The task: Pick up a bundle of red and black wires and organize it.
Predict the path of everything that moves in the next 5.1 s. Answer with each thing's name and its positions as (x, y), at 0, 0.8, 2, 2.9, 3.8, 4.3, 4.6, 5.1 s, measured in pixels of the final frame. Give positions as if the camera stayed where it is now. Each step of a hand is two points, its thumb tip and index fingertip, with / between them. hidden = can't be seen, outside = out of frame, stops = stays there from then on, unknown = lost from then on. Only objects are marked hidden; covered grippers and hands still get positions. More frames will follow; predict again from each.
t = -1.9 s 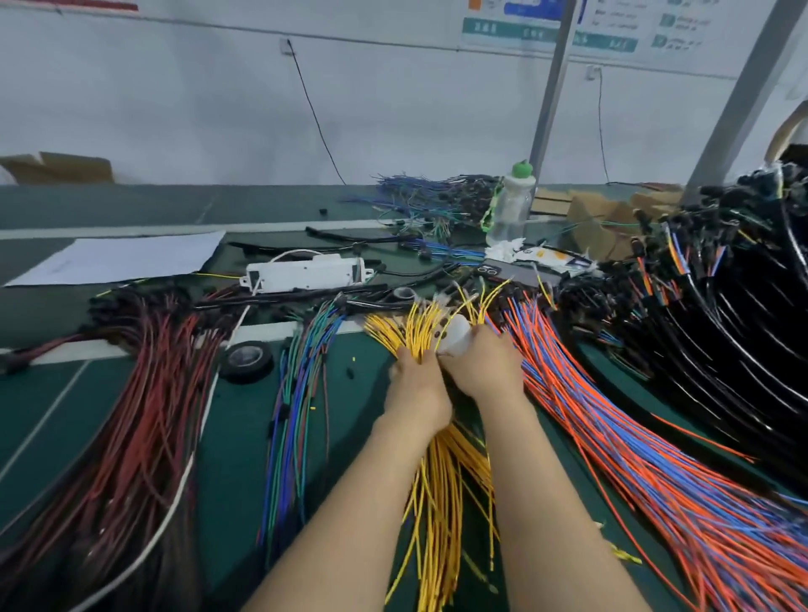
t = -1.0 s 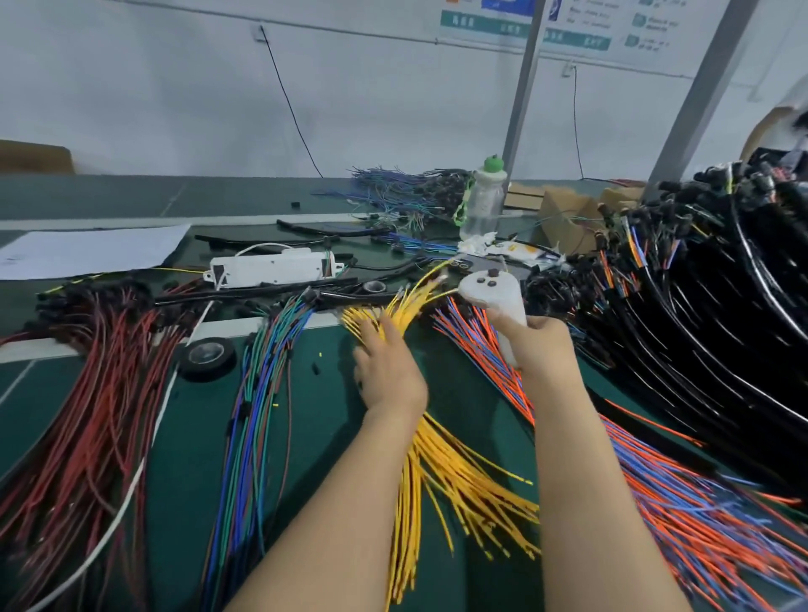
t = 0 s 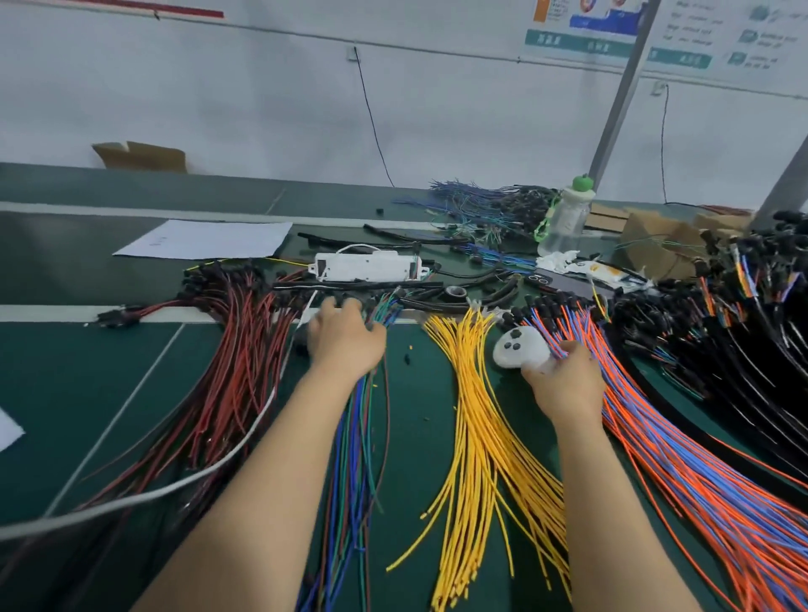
white VR controller: (530, 352) (545, 368) stops
bundle of blue, green and brown wires: (351, 448) (365, 427) (380, 435) (378, 432) (377, 436) (373, 432) (378, 437) (380, 443)
left hand: (370, 320)/(354, 305) (245, 319)/(240, 332) (376, 356)/(381, 361) (366, 317)/(385, 316) (394, 338)/(400, 345) (394, 331)/(404, 337) (395, 329)/(402, 328) (419, 354)/(423, 361)
right hand: (524, 365)/(563, 346) (344, 363)/(377, 353) (377, 360)/(391, 361) (391, 343)/(393, 358) (443, 336)/(430, 330) (460, 334)/(466, 324) (407, 333)/(398, 341) (440, 329)/(444, 340)

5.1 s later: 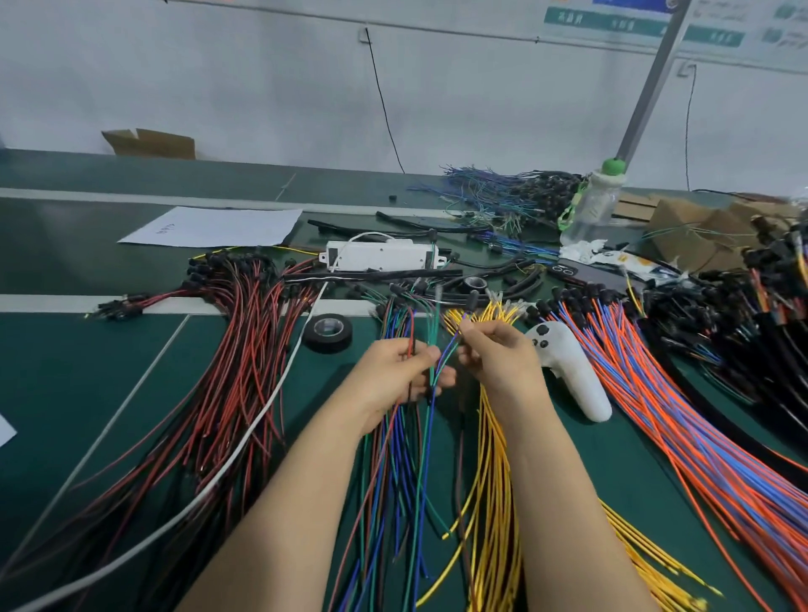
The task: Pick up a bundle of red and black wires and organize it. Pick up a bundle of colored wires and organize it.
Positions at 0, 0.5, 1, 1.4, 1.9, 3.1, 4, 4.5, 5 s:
bunch of multicolored wires with black connectors: (423, 379) (422, 377) (417, 372) (408, 392) (406, 370) (550, 372) (552, 383) (535, 334) (553, 248)
left hand: (437, 351)/(441, 359) (444, 351)/(445, 360) (439, 344)/(433, 351) (423, 354)/(434, 357) (421, 288)/(440, 304) (575, 283)/(597, 292) (558, 300)/(582, 304) (529, 204)/(548, 223) (547, 167)/(562, 242)
right hand: (460, 323)/(465, 336) (441, 318)/(442, 336) (443, 319)/(441, 336) (501, 343)/(511, 339) (503, 310)/(502, 327) (674, 318)/(672, 322) (590, 313)/(587, 316) (658, 289)/(653, 305) (591, 157)/(566, 192)

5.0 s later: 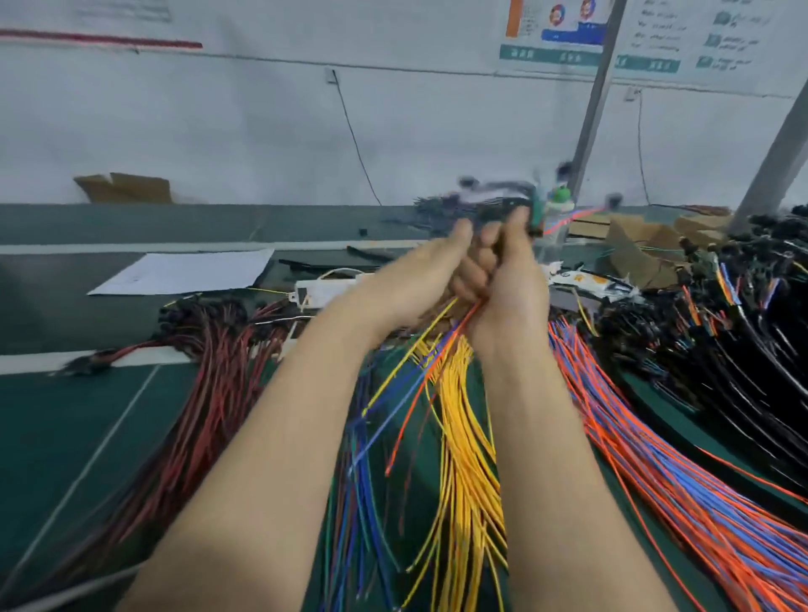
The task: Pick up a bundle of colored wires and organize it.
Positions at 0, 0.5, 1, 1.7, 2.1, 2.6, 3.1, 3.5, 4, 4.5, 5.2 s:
bunch of multicolored wires with black connectors: (486, 290) (498, 319) (519, 314) (507, 309) (506, 308) (525, 306) (537, 299) (568, 318) (546, 339) (599, 371) (595, 362)
black tube sleeve: hidden hidden hidden (331, 306) (331, 306) (354, 311) (387, 270) (399, 279) (306, 360) (323, 357) (405, 311)
left hand: (473, 222)/(492, 285) (441, 326)/(446, 355) (393, 327)/(406, 346) (395, 307)/(383, 338) (389, 320)/(393, 327) (324, 337)/(330, 317) (348, 288)/(366, 287) (346, 264)/(344, 284) (394, 360)/(404, 352) (395, 359)/(400, 361) (431, 381)/(440, 384)
right hand: (514, 208)/(491, 242) (510, 267)/(491, 291) (486, 285)/(461, 303) (453, 279)/(429, 291) (471, 281)/(440, 290) (497, 281)/(464, 286) (491, 258)/(457, 272) (472, 313)/(475, 321) (446, 343)/(453, 363) (536, 341)/(512, 351) (522, 334)/(494, 343)

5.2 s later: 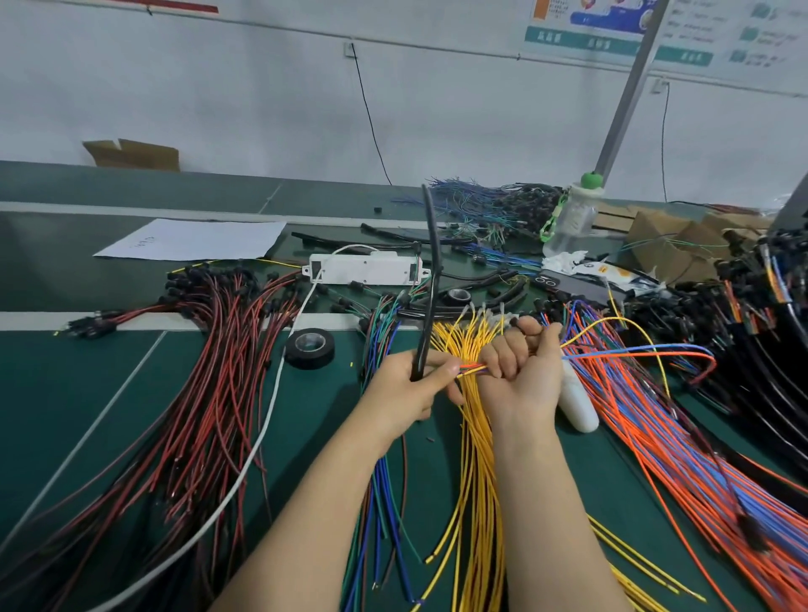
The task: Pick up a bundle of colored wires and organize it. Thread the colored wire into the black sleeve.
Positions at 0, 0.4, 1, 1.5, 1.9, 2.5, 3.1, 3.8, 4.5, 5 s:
bunch of multicolored wires with black connectors: (638, 351) (634, 350) (632, 357) (626, 374) (623, 382) (626, 386) (626, 388) (629, 391) (622, 387) (588, 360)
black tube sleeve: (434, 284) (429, 295) (421, 287) (425, 295) (425, 290) (366, 331) (376, 336) (386, 347) (371, 349) (313, 317)
left hand: (453, 362)/(463, 366) (454, 358)/(460, 365) (458, 363)/(476, 356) (458, 361)/(472, 358) (463, 365)/(465, 362) (423, 328)/(433, 340) (431, 335)/(441, 344) (448, 344)/(460, 347) (465, 353)/(472, 342) (403, 316)/(406, 315)
right hand: (553, 318)/(525, 326) (548, 326)/(527, 335) (537, 325)/(522, 336) (533, 322)/(517, 334) (528, 317)/(510, 332) (551, 317)/(538, 331) (556, 320)/(540, 331) (573, 330)/(549, 335) (561, 332)/(520, 327) (544, 308)/(535, 322)

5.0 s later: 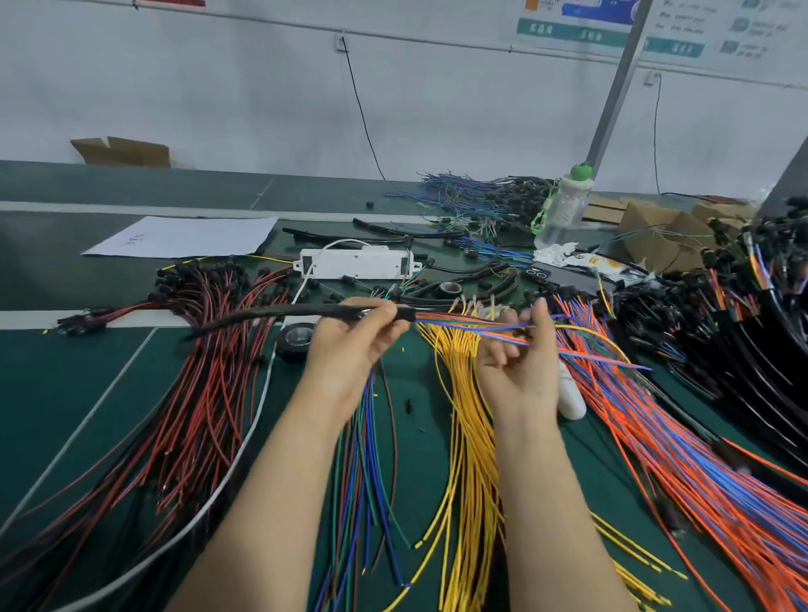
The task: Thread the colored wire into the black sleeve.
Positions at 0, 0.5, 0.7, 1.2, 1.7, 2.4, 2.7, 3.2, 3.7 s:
bunch of multicolored wires with black connectors: (574, 348) (551, 341) (531, 341) (506, 337) (501, 320) (506, 327) (480, 305) (500, 312) (513, 282)
black tube sleeve: (300, 309) (305, 322) (316, 313) (314, 304) (329, 305) (331, 302) (306, 307) (330, 311) (336, 273)
left hand: (392, 308)/(394, 307) (407, 305)/(421, 307) (442, 315)/(457, 318) (434, 293)/(445, 293) (436, 291)/(449, 293) (455, 300)/(468, 301) (419, 279)/(431, 287) (434, 296)/(445, 286) (456, 257)/(482, 258)
right hand: (532, 299)/(522, 311) (525, 293)/(507, 306) (498, 296)/(476, 320) (515, 307)/(491, 320) (502, 282)/(471, 291) (495, 284)/(455, 290) (539, 289)/(506, 285) (524, 297)/(509, 294) (564, 280)/(512, 268)

